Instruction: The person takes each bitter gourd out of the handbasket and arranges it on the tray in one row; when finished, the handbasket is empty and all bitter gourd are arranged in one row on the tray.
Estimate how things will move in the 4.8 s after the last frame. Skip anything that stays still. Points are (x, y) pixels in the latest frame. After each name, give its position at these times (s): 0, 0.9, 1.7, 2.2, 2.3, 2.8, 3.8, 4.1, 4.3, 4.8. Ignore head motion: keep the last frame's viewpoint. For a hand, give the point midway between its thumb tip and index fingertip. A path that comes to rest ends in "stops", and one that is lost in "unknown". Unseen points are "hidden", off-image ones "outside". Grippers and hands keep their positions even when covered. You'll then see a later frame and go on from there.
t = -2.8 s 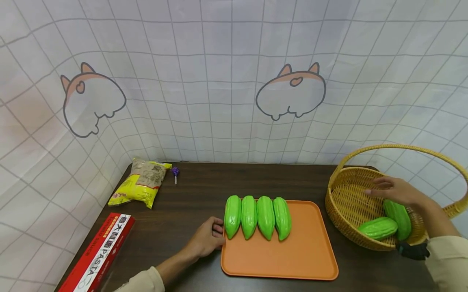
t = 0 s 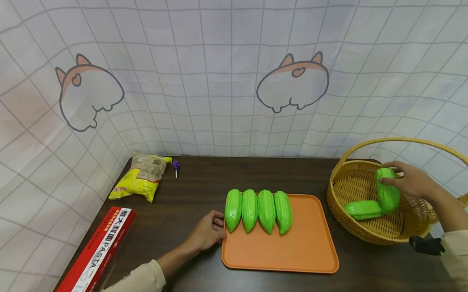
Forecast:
green bitter gourd: (388, 190) (375, 190) (354, 202) (336, 210) (333, 211) (318, 213) (300, 212) stops
right hand: (374, 171) (366, 170) (345, 181) (327, 188) (324, 189) (312, 192) (295, 192) stops

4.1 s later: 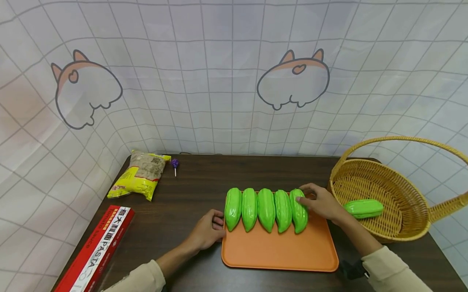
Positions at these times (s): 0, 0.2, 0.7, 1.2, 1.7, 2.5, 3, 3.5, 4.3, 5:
green bitter gourd: (363, 208) (363, 208) (363, 208) (363, 208) (363, 208) (363, 208) (366, 207) (364, 205) (366, 201) (366, 198)
right hand: (294, 191) (293, 192) (294, 190) (316, 183) (357, 183) (357, 193) (357, 194) (358, 193) (359, 186) (359, 181)

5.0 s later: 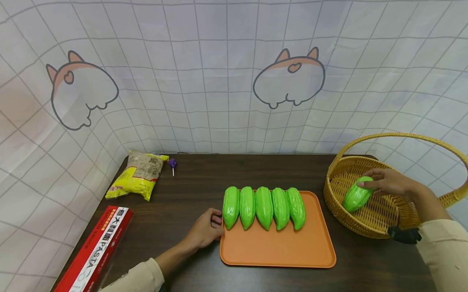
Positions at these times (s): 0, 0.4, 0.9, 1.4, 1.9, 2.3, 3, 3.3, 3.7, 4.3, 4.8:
green bitter gourd: (359, 194) (359, 190) (360, 186) (360, 189) (351, 195) (332, 207) (316, 211) stops
right hand: (355, 178) (356, 175) (358, 170) (356, 170) (345, 175) (327, 185) (307, 191) (304, 191) (303, 194) (306, 205) (308, 207)

